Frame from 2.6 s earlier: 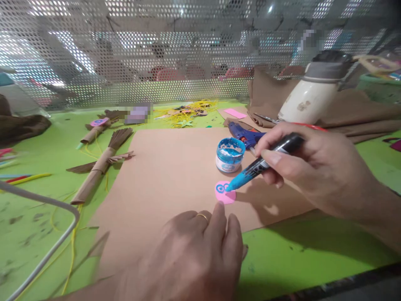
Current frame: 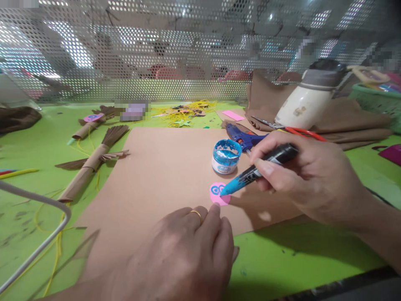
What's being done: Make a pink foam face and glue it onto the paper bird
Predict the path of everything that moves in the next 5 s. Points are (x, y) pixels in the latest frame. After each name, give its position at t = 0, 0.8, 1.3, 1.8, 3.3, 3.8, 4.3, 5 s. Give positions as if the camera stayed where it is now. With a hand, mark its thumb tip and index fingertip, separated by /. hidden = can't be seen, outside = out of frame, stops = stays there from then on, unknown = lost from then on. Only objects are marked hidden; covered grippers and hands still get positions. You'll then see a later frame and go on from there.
black marker with blue-painted tip: (259, 170) (258, 172) (258, 170) (258, 172) (256, 172) (256, 171) (257, 171) (270, 161)
left hand: (230, 238)/(224, 234) (231, 245)/(225, 239) (220, 244)/(223, 240) unknown
right hand: (249, 169)/(257, 172) (250, 169)/(255, 172) (250, 169)/(254, 171) (250, 171)/(256, 173) (248, 173)/(256, 173) (249, 170)/(256, 174) (249, 167)/(254, 171) (264, 154)/(267, 161)

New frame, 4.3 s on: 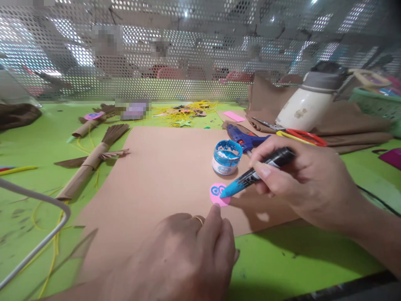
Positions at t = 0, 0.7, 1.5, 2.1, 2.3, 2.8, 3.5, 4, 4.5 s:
black marker with blue-painted tip: (258, 172) (272, 162) (276, 146) (283, 128) (279, 129) (285, 118) (248, 134) (284, 110) (287, 149)
left hand: (220, 247)/(224, 240) (223, 247)/(227, 241) (223, 250)/(222, 251) (231, 252)/(224, 250) (229, 246)/(217, 250) (227, 248)/(217, 256) (226, 247)/(217, 250) (226, 243)/(227, 235) (218, 244)/(221, 241)
right hand: (251, 167)/(256, 172) (266, 155)/(268, 162) (287, 128)/(284, 138) (301, 112)/(294, 120) (294, 115)/(288, 124) (305, 95)/(298, 108) (247, 130)/(244, 135) (300, 93)/(296, 101) (298, 136)/(292, 138)

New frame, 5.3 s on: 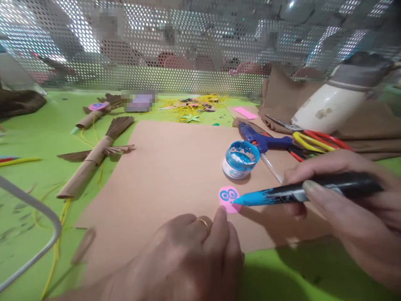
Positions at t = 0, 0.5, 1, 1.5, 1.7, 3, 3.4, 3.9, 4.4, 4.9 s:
black marker with blue-painted tip: (305, 191) (294, 198) (297, 194) (296, 201) (293, 201) (298, 199) (292, 203) (297, 200) (301, 200) (302, 198)
left hand: (219, 249)/(226, 234) (227, 264)/(224, 268) (227, 260)/(227, 263) (224, 259)/(220, 264) (225, 263)/(221, 269) (227, 255)/(227, 255) (224, 256)/(225, 266) (225, 254)/(225, 262) (224, 256)/(223, 262) (224, 251)/(226, 252)
right hand: (298, 188)/(292, 181) (298, 193)/(288, 193) (301, 191)/(292, 187) (296, 197)/(289, 194) (294, 197)/(287, 195) (300, 197)/(292, 194) (294, 201)/(287, 202) (302, 198)/(291, 197) (304, 194)/(293, 197) (305, 193)/(297, 192)

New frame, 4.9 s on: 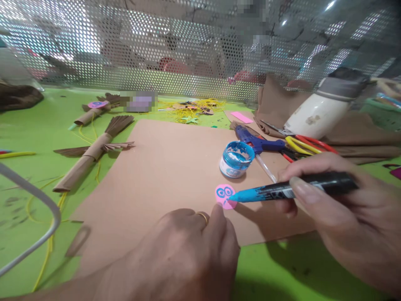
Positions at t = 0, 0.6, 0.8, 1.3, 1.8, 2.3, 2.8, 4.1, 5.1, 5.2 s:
black marker with blue-painted tip: (292, 190) (291, 192) (289, 193) (295, 185) (290, 188) (288, 189) stops

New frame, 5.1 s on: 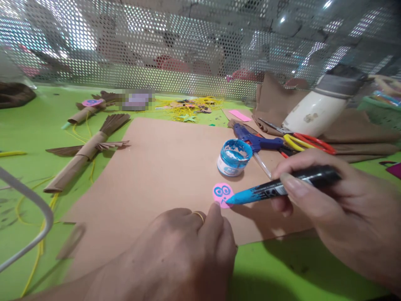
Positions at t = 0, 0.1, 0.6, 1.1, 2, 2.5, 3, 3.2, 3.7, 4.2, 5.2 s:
black marker with blue-painted tip: (283, 186) (283, 186) (281, 183) (283, 183) (283, 184) (289, 182) (348, 151) (343, 108) (259, 136) (265, 148) (280, 181)
left hand: (217, 243)/(220, 243) (218, 245)/(220, 246) (216, 244)/(221, 242) (219, 243)/(222, 240) (220, 244)/(223, 238) (221, 244)/(223, 237) (211, 245)/(210, 251) (213, 251)/(211, 261) (211, 249)/(210, 256) (209, 244)/(211, 246) (217, 245)/(221, 236)
right hand: (289, 182)/(282, 185) (286, 181)/(281, 184) (285, 175)/(280, 183) (286, 176)/(282, 182) (287, 177)/(282, 184) (294, 174)/(287, 181) (393, 124)/(378, 129) (367, 88)/(354, 103) (257, 126)/(257, 137) unknown

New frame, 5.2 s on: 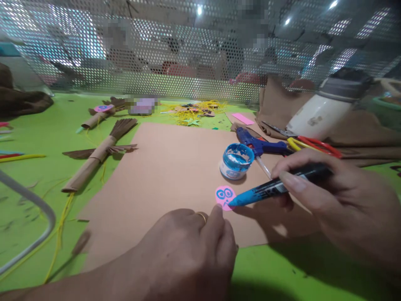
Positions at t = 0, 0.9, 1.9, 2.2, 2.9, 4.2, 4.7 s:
left hand: (219, 246)/(224, 237) (223, 247)/(229, 233) (220, 245)/(230, 231) (217, 243)/(226, 226) (218, 244)/(229, 229) stops

